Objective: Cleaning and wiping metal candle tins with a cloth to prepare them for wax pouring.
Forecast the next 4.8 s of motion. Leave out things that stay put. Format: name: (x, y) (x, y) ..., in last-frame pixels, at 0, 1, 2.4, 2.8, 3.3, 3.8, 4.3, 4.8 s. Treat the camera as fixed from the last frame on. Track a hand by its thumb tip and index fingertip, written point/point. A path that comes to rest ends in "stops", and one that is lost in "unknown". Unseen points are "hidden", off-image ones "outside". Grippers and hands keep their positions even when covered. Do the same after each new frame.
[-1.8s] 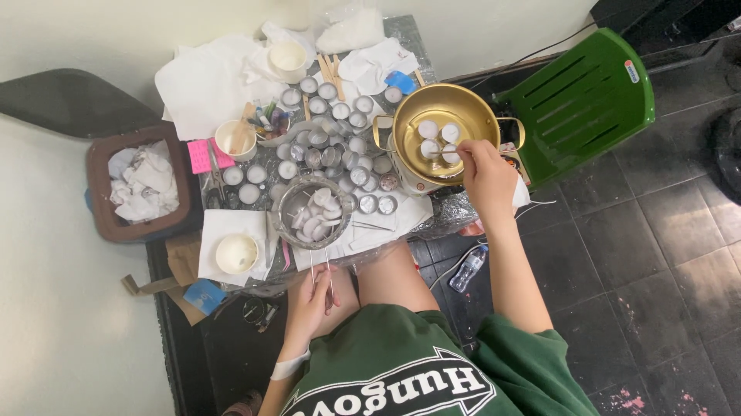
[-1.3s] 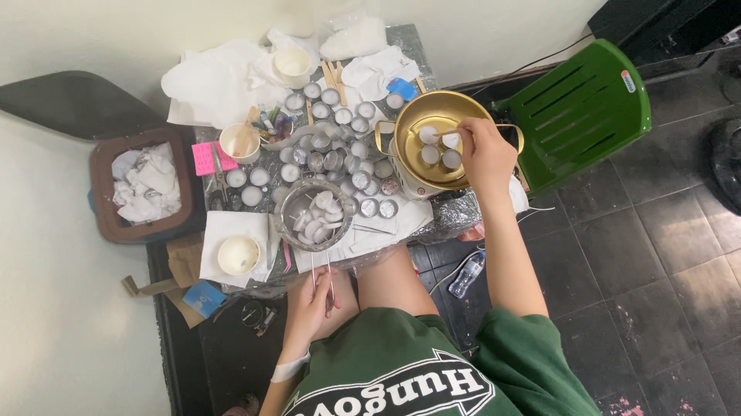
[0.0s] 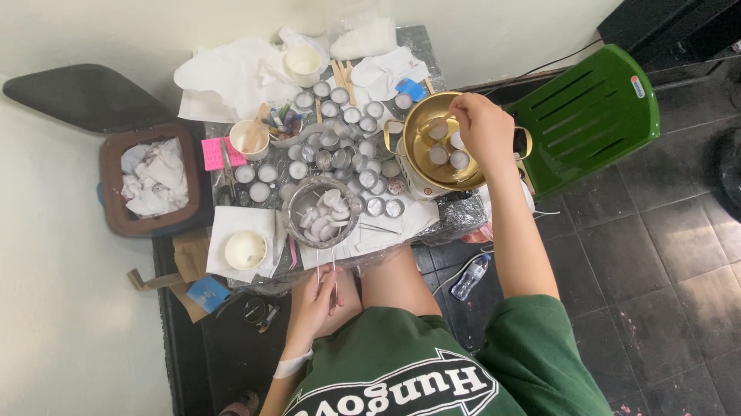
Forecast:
wooden craft stick: (447, 120) (444, 135) (408, 216) stops
crumpled white tissue: (523, 199) (523, 199) (523, 199) (523, 199) (515, 185) (510, 187) (505, 187) (516, 194)
small metal candle tin: hidden hidden hidden hidden (321, 200) (316, 234) (326, 240) (324, 238)
left hand: (333, 274)/(341, 272) (333, 274)/(342, 272) (314, 278)/(290, 263) (344, 156)/(336, 146) (329, 210)/(319, 207) (318, 236)/(315, 230) (331, 241)/(328, 232) (329, 238)/(325, 230)
right hand: (456, 107)/(456, 107) (457, 122)/(458, 120) (437, 217)/(441, 207) (434, 240)/(439, 231) (495, 197)/(507, 187) (536, 185)/(541, 177) (495, 193)/(503, 178) (558, 167)/(553, 161)

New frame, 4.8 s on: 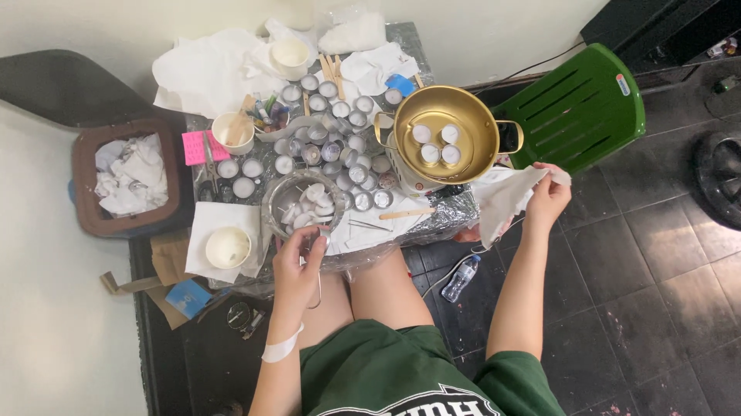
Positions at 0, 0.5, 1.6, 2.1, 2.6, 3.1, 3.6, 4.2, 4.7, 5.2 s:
crumpled white tissue: (509, 196) (492, 201) (490, 210) stops
white paper towel: (265, 58) (265, 58) (237, 61) outside (358, 222) (367, 299) (366, 299) (372, 302) (377, 279) (365, 288)
small metal candle tin: (317, 239) (308, 240) (238, 235) (248, 237) (283, 240) (350, 257) (365, 260) (360, 262) (351, 265) (346, 253)
left hand: (323, 239)/(318, 231) (318, 238)/(315, 230) (247, 244)/(244, 235) (251, 244)/(246, 236) (295, 251)/(268, 221) (354, 273)/(339, 239) (376, 281)/(358, 243) (369, 279)/(347, 250) (366, 277)/(342, 251) (356, 270)/(335, 238)
right hand: (548, 170)/(543, 165) (509, 205)/(513, 182) (265, 47)/(261, 39) outside (409, 227)/(415, 231) (383, 265)/(386, 243) (384, 263)/(377, 242) (367, 259)/(372, 248) (360, 258)/(363, 254) (357, 253)/(355, 242)

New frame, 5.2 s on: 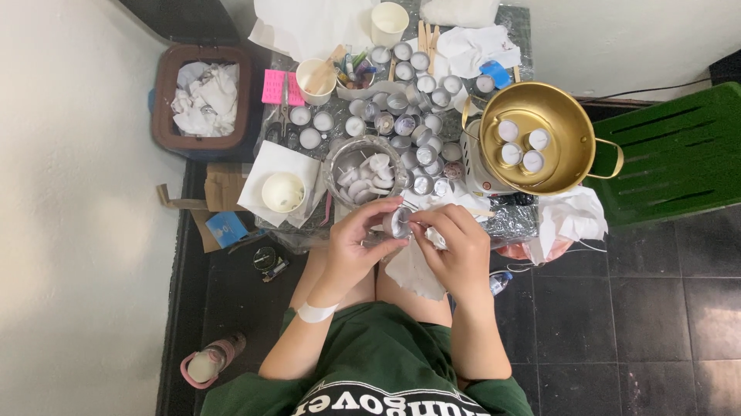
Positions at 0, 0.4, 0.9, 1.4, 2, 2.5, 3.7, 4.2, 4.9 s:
white paper towel: (417, 263) (406, 250) (399, 248) (401, 249) (394, 234) (412, 194) (403, 212) (399, 211) (396, 236)
small metal candle tin: (401, 223) (380, 208) (373, 206) (377, 199) (374, 175) (386, 189) (392, 186) (389, 185) (397, 195)
left hand: (405, 244)/(393, 206) (387, 228)/(381, 187) (380, 228)/(377, 183) (382, 218)/(377, 179) (374, 189)/(369, 158) (393, 201)/(383, 163) (388, 201)/(387, 172) (384, 202)/(381, 167) (394, 212)/(391, 180)
right hand: (412, 227)/(415, 215) (394, 220)/(387, 201) (380, 213)/(383, 200) (388, 213)/(388, 203) (389, 187)/(384, 163) (404, 192)/(410, 169) (398, 205)/(420, 186) (406, 205)/(420, 194) (404, 214)/(407, 206)

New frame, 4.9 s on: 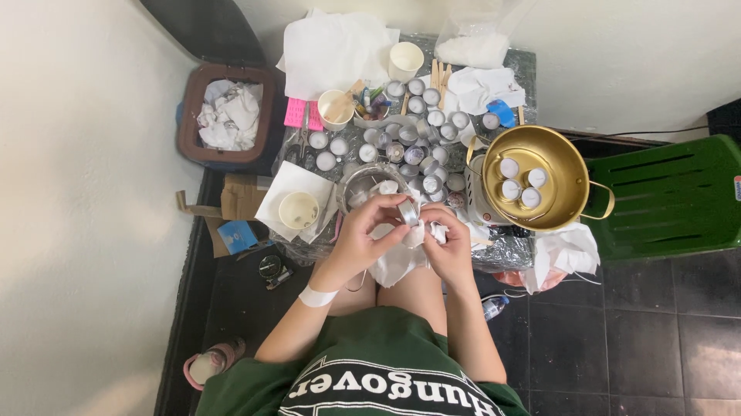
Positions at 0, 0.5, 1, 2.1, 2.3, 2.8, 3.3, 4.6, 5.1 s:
white paper towel: (405, 251) (407, 252) (406, 255) (410, 258) (405, 260) (408, 259) (402, 259) (407, 258) (470, 273)
small metal candle tin: (409, 213) (410, 219) (416, 221) (416, 222) (412, 218) (415, 221) (411, 219) (385, 219) (369, 145)
left hand: (405, 228)/(404, 198) (401, 245)/(410, 212) (412, 235)/(411, 201) (415, 240)/(416, 213) (414, 241)/(406, 200) (400, 240)/(410, 206) (408, 232)/(409, 203) (394, 239)/(388, 209) (367, 153)/(360, 143)
right hand: (414, 230)/(417, 223) (410, 234)/(418, 230) (418, 235)/(424, 233) (420, 231)/(428, 231) (418, 233)/(421, 225) (421, 234)/(426, 229) (415, 234)/(418, 228) (416, 240)/(421, 234) (481, 250)/(486, 247)

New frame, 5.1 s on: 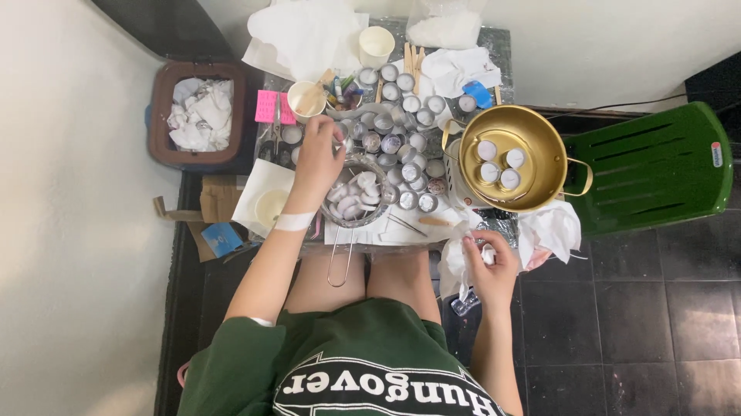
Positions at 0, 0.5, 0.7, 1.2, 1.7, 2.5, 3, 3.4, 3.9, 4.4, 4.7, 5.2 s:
white paper towel: (456, 263) (452, 260) (450, 262) (416, 234) (410, 243) (404, 243) (406, 257) stops
small metal candle tin: (344, 142) (337, 145) (334, 146) (325, 150) stops
small metal candle tin: hidden hidden hidden (396, 209) (394, 222) (398, 219) (404, 221) (398, 223) (401, 230) (398, 228) stops
left hand: (345, 150)/(337, 139) (381, 144)/(376, 138) (378, 136)/(376, 130) (397, 214)/(396, 204) (393, 237)/(395, 207) (397, 231)/(398, 206) (398, 248)/(395, 206) (396, 240)/(395, 215) (391, 233)/(400, 217) (399, 243)/(400, 219) (393, 244)/(391, 219) (395, 248)/(390, 217)
right hand: (466, 240)/(471, 237) (455, 241)/(461, 236) (452, 242)/(457, 236) (443, 223)/(449, 217) (417, 236)/(428, 223) (408, 232)/(418, 221) (419, 232)/(429, 223) (413, 236)/(420, 229) (412, 243)/(423, 234) (409, 242)/(415, 237) (411, 242)/(417, 239) (407, 237)/(412, 234)

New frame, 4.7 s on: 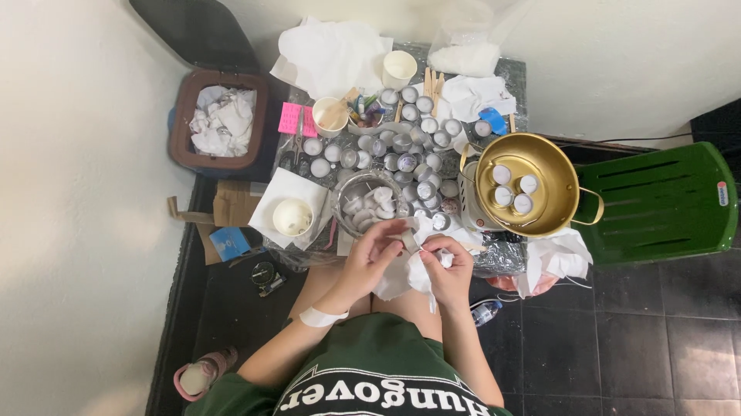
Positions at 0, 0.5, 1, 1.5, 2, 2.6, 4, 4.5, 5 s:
white paper towel: (415, 268) (413, 266) (417, 258) (426, 257) (424, 257) (425, 254) (421, 266) stops
small metal candle tin: (410, 240) (410, 235) (356, 176) hidden hidden (348, 142) stops
small metal candle tin: hidden hidden hidden hidden (369, 155) (407, 242) (410, 242) (411, 239) (416, 238)
left hand: (405, 253)/(404, 229) (407, 258)/(405, 227) (363, 186)/(351, 152) (369, 145)/(377, 144) (375, 155)/(372, 150) (400, 261)/(401, 218) (412, 261)/(407, 227) (407, 249)/(414, 224) (416, 259)/(419, 231)
right hand: (420, 254)/(427, 250) (417, 248)/(422, 245) (446, 241)/(451, 239) (450, 244)/(455, 242) (448, 245)/(454, 242) (434, 249)/(443, 241) (419, 256)/(426, 250) (420, 256)/(434, 235) (423, 253)/(436, 239)

